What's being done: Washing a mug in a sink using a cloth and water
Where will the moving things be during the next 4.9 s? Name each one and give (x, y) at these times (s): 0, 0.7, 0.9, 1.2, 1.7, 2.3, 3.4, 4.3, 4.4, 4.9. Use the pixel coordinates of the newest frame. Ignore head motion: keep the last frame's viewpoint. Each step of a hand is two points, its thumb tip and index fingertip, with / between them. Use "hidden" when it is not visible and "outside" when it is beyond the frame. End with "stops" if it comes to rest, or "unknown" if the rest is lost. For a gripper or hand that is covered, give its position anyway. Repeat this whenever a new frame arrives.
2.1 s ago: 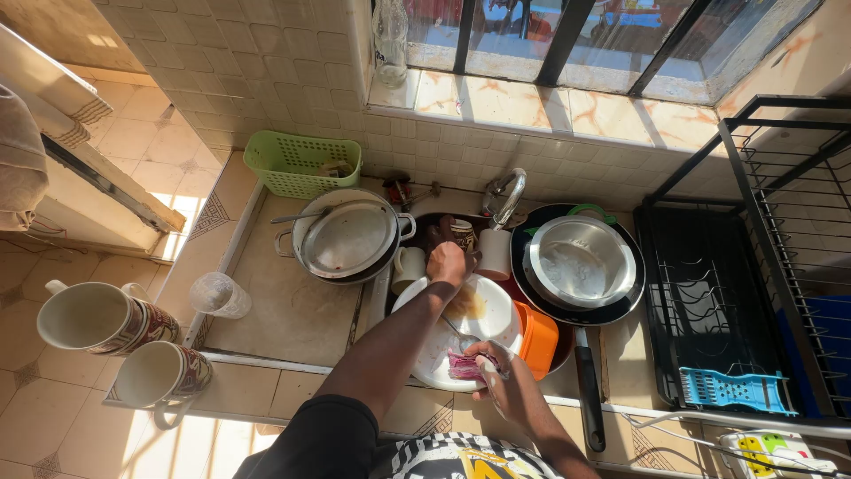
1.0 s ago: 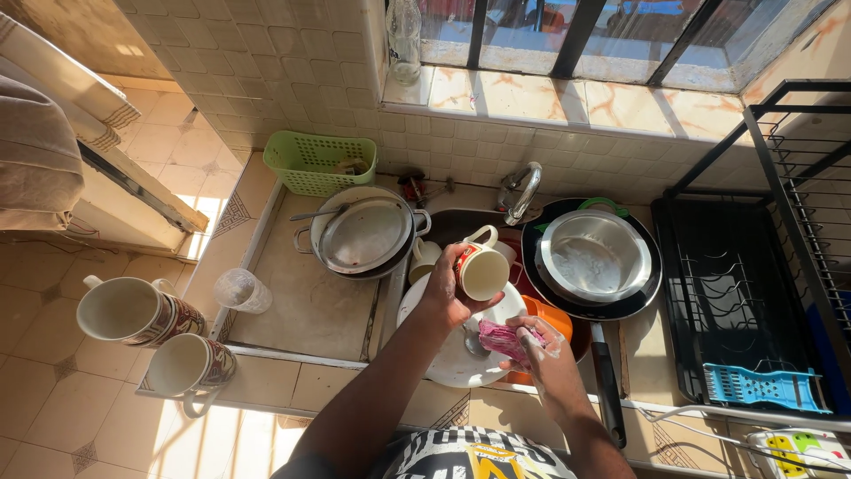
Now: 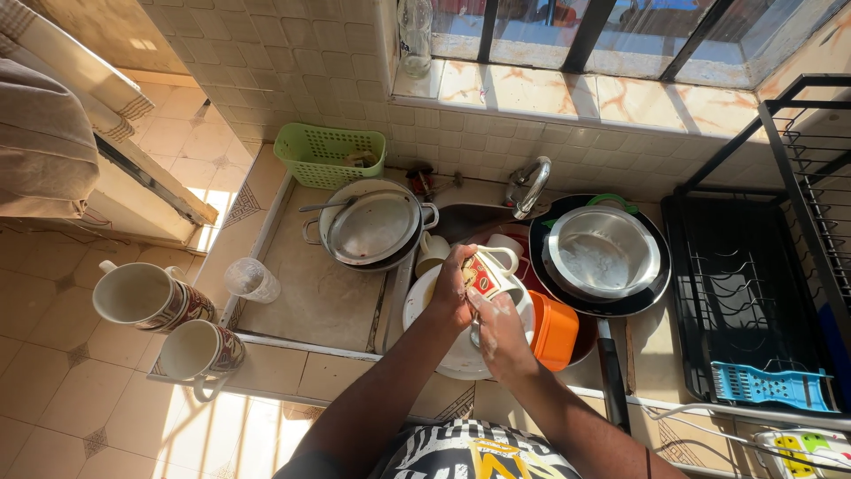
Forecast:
left hand: (476, 246)/(486, 260) (470, 253)/(479, 254) (464, 252)/(467, 245) (460, 304)/(472, 247) (472, 254)/(471, 246) (461, 251)/(465, 244) (460, 248)/(465, 273) (476, 250)/(476, 264) (473, 256)/(478, 259) (496, 278)/(490, 258)
right hand: (456, 302)/(471, 331) (461, 296)/(464, 284) (481, 285)/(478, 280) (460, 306)/(468, 308) (466, 314)/(472, 317) (465, 301)/(458, 292) (478, 295)/(474, 314) (462, 307)/(461, 279) (466, 329)/(461, 311) (505, 333)/(500, 335)

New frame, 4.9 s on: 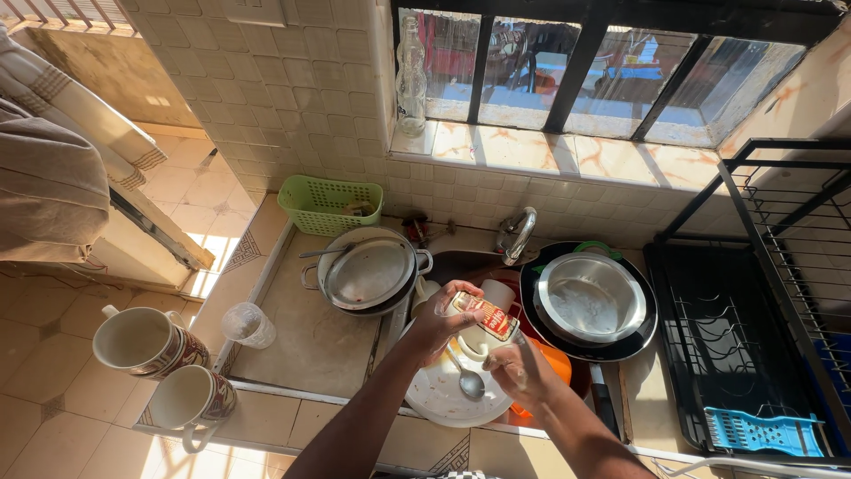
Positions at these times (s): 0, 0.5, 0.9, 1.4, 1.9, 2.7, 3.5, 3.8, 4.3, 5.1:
red and cream patterned coffee mug: (481, 319) (483, 339) (478, 344) (478, 343) (482, 347) (481, 320) (485, 285) (480, 292) (474, 289) (481, 294)
left hand: (484, 316)/(478, 297) (483, 290)/(483, 325) (476, 308)/(468, 311) (470, 309)/(477, 313) (469, 312)/(475, 319) (460, 294)/(461, 290) (461, 260)/(472, 257) (468, 259)/(473, 273) (464, 263)/(467, 260) (463, 268)/(464, 261)
right hand: (495, 372)/(490, 375) (478, 373)/(485, 359) (473, 355)/(464, 341) (460, 371)/(459, 354) (479, 354)/(464, 336) (472, 356)/(463, 343) (464, 308)/(469, 292) (478, 327)/(475, 307) (453, 320)/(458, 329) (473, 290)/(473, 293)

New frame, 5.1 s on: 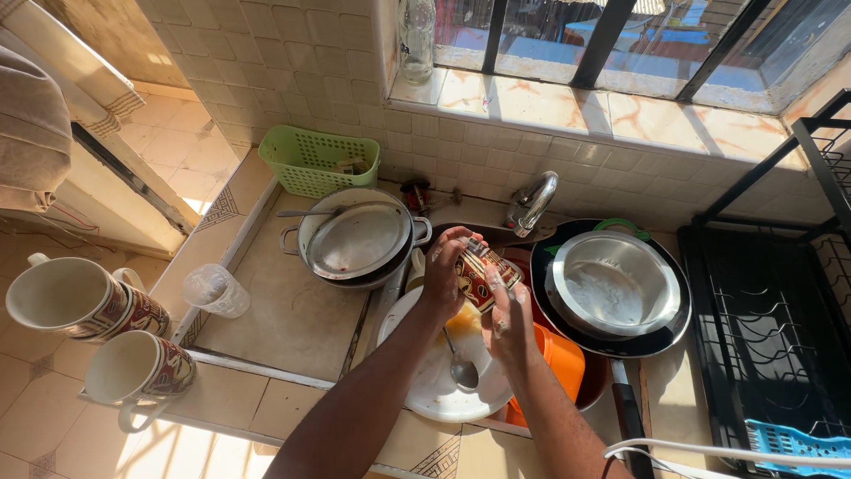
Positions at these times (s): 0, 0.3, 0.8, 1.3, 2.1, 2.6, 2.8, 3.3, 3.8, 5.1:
left hand: (465, 241)/(468, 233) (452, 239)/(455, 238) (460, 244)/(464, 242) (467, 241)/(474, 242) (467, 245)/(469, 251) (469, 233)/(479, 242) (477, 236)/(484, 238) (490, 254)/(479, 229) (474, 243)/(473, 247) (481, 247)/(478, 258)
right hand: (477, 266)/(477, 271) (450, 297)/(463, 308) (461, 276)/(475, 270) (459, 328)/(477, 326) (467, 329)/(477, 327) (454, 283)/(461, 274) (474, 317)/(483, 321) (474, 306)/(469, 290) (472, 309)/(472, 301) (465, 297)/(471, 288)

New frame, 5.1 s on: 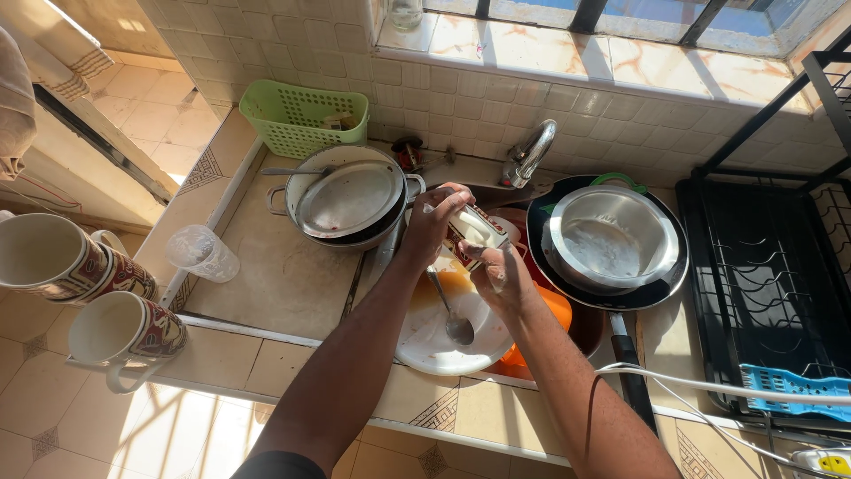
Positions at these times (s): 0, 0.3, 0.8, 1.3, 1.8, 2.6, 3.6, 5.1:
left hand: (471, 196)/(468, 208) (474, 186)/(469, 181) (466, 183)/(479, 211) (460, 195)/(466, 201) (467, 186)/(478, 198) (465, 178)/(477, 219) (453, 198)/(457, 197) (446, 198)/(452, 197)
right hand: (455, 247)/(461, 239) (464, 268)/(471, 277) (466, 254)/(461, 258) (448, 257)/(456, 269) (455, 262)/(464, 264) (471, 278)/(478, 282) (456, 238)/(467, 234) (455, 241)/(469, 228)

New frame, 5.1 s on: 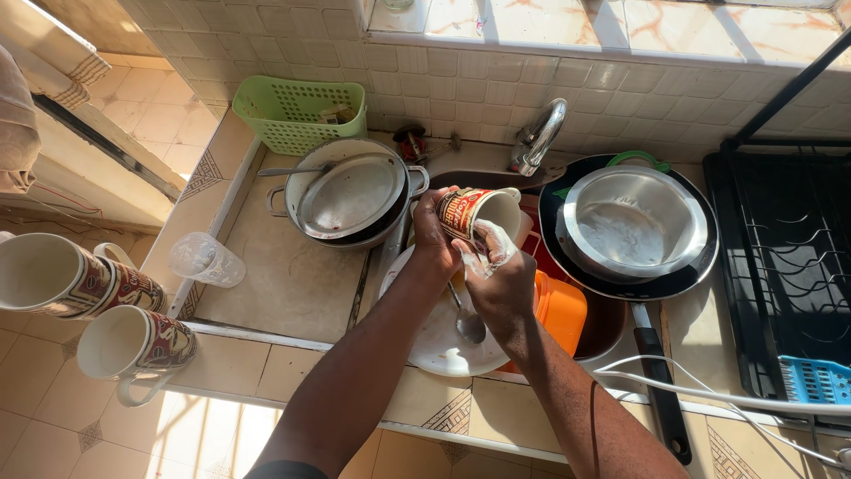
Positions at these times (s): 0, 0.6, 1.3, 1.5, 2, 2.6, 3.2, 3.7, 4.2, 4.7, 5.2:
red and cream patterned coffee mug: (479, 216) (463, 208) (466, 214) (472, 224) (470, 220) (477, 216) (474, 221) (479, 217) (486, 222) (484, 218) (488, 213)
pink dishcloth: hidden (553, 194) (523, 219) (515, 226) (496, 243) (490, 252) (493, 247) (495, 243) hidden hidden hidden
left hand: (449, 190)/(455, 190) (429, 188)/(445, 184) (437, 187)/(446, 186) (453, 189)/(459, 188) (448, 186)/(452, 187) (450, 179)/(460, 177) (457, 182)/(474, 186) (453, 190)/(465, 189) (476, 187)/(481, 185) (477, 187)/(478, 185) (478, 190)/(474, 184)
right hand: (457, 240)/(472, 224) (572, 193)/(581, 189) (460, 246)/(450, 219) (460, 270)/(466, 263) (474, 228)/(481, 211) (461, 229)/(458, 237) (479, 263)/(482, 269) (465, 234)/(473, 221) (466, 268)/(475, 275) (469, 254)/(464, 247) (461, 228)/(465, 236)

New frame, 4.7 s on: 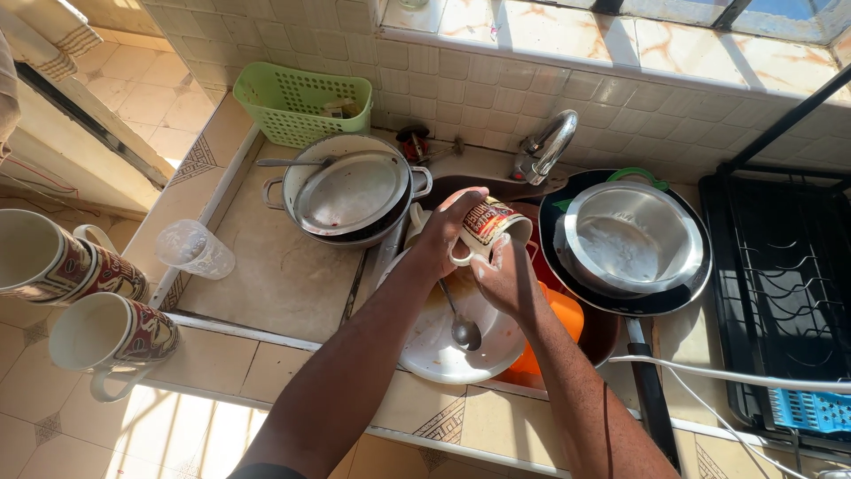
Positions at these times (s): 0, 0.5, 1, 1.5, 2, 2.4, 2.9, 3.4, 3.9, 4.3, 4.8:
right hand: (476, 259)/(470, 252) (469, 233)/(471, 241) (472, 224)/(470, 211) (460, 228)/(460, 219) (459, 232)/(463, 225) (452, 240)/(462, 223) (467, 228)/(465, 223) (458, 234)/(460, 239) (451, 231)/(460, 256) (451, 234)/(457, 231) (459, 239)/(458, 239)

